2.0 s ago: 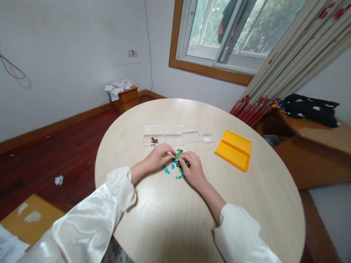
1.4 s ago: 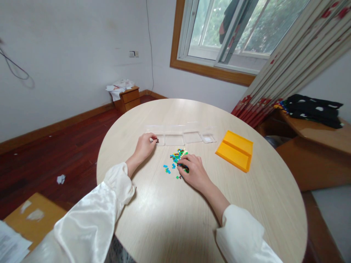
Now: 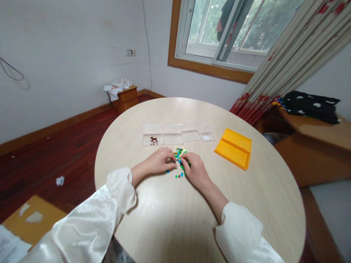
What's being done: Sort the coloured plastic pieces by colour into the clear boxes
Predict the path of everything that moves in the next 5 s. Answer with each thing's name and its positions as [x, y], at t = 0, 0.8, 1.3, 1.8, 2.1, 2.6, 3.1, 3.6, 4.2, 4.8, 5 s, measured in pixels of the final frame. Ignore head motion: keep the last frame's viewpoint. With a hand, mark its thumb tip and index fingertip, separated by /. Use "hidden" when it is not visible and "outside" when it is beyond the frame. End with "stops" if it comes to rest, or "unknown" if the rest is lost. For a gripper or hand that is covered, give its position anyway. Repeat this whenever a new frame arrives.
small brown plastic piece: [180, 157] [182, 155] [180, 157] [179, 159] [168, 146] [152, 138] hidden hidden hidden hidden hidden
small brown plastic piece: hidden hidden hidden hidden hidden hidden hidden hidden [182, 158] [179, 158] [174, 150]
left hand: [178, 165]/[175, 165] [174, 158]/[175, 159] [176, 159]/[177, 156] [178, 160]/[178, 160] [167, 146]/[168, 148] [151, 138]/[153, 140] [151, 139]/[153, 139] [159, 140]/[160, 142] [174, 154]/[173, 154] [178, 158]/[179, 159] [174, 151]/[175, 152]
right hand: [182, 159]/[180, 161] [184, 157]/[179, 157] [184, 158]/[180, 156] [181, 159]/[179, 161] [186, 158]/[183, 160] [188, 165]/[183, 167] [183, 166]/[182, 166] [183, 166]/[182, 166] [182, 159]/[181, 162] [182, 159]/[179, 164] [182, 163]/[179, 165]

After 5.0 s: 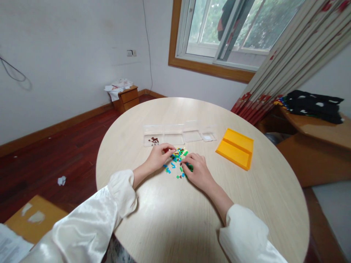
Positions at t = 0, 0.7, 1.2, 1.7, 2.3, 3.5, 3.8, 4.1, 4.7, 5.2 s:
small brown plastic piece: [175, 150] [171, 146] [154, 136] hidden hidden hidden hidden hidden hidden hidden
small brown plastic piece: hidden hidden hidden [184, 158] [181, 158] [180, 157] [172, 149] [159, 137] [151, 136] hidden
left hand: [175, 151]/[176, 152] [171, 146]/[173, 146] [153, 136]/[156, 136] [154, 137]/[155, 136] [177, 157]/[179, 155] [178, 159]/[180, 159] [172, 149]/[172, 150] [159, 139]/[158, 140] [150, 136]/[151, 135] [150, 136]/[152, 135]
right hand: [183, 163]/[180, 165] [181, 166]/[179, 167] [184, 163]/[181, 163] [186, 160]/[180, 160] [184, 159]/[180, 160] [185, 160]/[183, 159] [193, 157]/[189, 157] [195, 161]/[190, 163] [193, 162]/[188, 163] [190, 162]/[189, 165]

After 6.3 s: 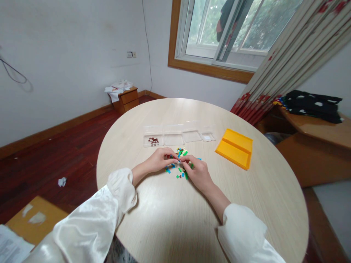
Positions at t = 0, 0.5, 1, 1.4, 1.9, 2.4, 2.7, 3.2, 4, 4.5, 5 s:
small brown plastic piece: [179, 160] [166, 142] [156, 139] [154, 137] hidden hidden hidden hidden hidden hidden hidden
small brown plastic piece: hidden hidden hidden hidden [187, 159] [186, 160] [186, 160] [182, 158] [157, 140] [154, 139] hidden
left hand: [178, 161]/[179, 161] [164, 143]/[165, 144] [154, 139]/[157, 139] [152, 138]/[155, 138] [153, 138]/[155, 138] [153, 138]/[156, 137] [154, 138]/[156, 138] [178, 158]/[179, 156] [158, 140]/[158, 143] [153, 139]/[155, 142] [153, 140]/[155, 141]
right hand: [183, 161]/[179, 162] [189, 162]/[186, 162] [188, 164]/[186, 166] [189, 161]/[187, 163] [190, 160]/[186, 161] [189, 161]/[186, 161] [188, 160]/[187, 162] [185, 160]/[182, 160] [188, 163]/[182, 164] stops

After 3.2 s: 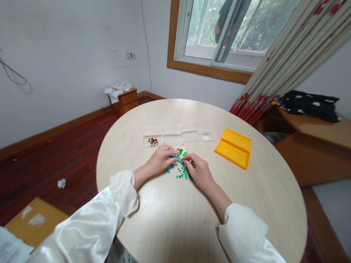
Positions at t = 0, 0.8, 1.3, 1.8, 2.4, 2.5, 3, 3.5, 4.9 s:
small brown plastic piece: [182, 159] [157, 141] [154, 140] hidden hidden hidden hidden hidden hidden
small brown plastic piece: hidden hidden hidden hidden hidden hidden [184, 158] [179, 161] [153, 140]
left hand: [178, 159]/[179, 157] [157, 141]/[158, 144] [153, 140]/[154, 143] [153, 140]/[155, 142] [155, 140]/[157, 142] [157, 140]/[158, 142] [171, 150]/[168, 152] [181, 164]/[178, 163] [152, 141]/[153, 141]

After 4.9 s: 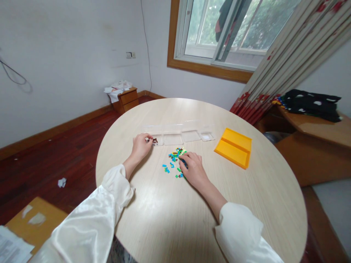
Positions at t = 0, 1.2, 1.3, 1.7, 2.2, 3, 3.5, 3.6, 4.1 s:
small brown plastic piece: hidden hidden hidden [171, 154] [172, 154] [170, 151] [151, 137] [150, 136] hidden
left hand: [151, 140]/[153, 140] [170, 157]/[170, 159] [170, 156]/[170, 159] [169, 154]/[170, 155] [171, 155]/[173, 156] [171, 151]/[170, 155] [150, 137]/[152, 138] [149, 137]/[151, 137] [154, 138]/[155, 138]

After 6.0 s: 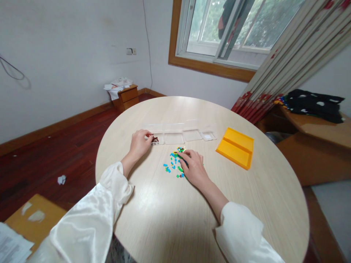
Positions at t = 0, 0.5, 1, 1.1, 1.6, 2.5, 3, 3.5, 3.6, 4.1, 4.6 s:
small brown plastic piece: hidden hidden hidden hidden hidden hidden hidden [171, 152] [171, 153] [171, 153] [165, 143]
left hand: [152, 136]/[153, 137] [152, 138]/[153, 136] [154, 138]/[155, 136] [154, 138]/[155, 136] [155, 138]/[157, 137] [156, 140]/[158, 138] [161, 143]/[163, 142] [171, 153]/[171, 153] [170, 154]/[171, 154] [171, 154]/[172, 154] [164, 144]/[164, 146]
right hand: [182, 160]/[177, 154] [179, 158]/[174, 153] [177, 160]/[172, 156] [177, 160]/[173, 156] [180, 158]/[176, 155] [180, 158]/[175, 159] [179, 159]/[174, 162] [179, 159]/[173, 161] [179, 159]/[173, 161] [178, 159]/[171, 157] [177, 159]/[172, 155]

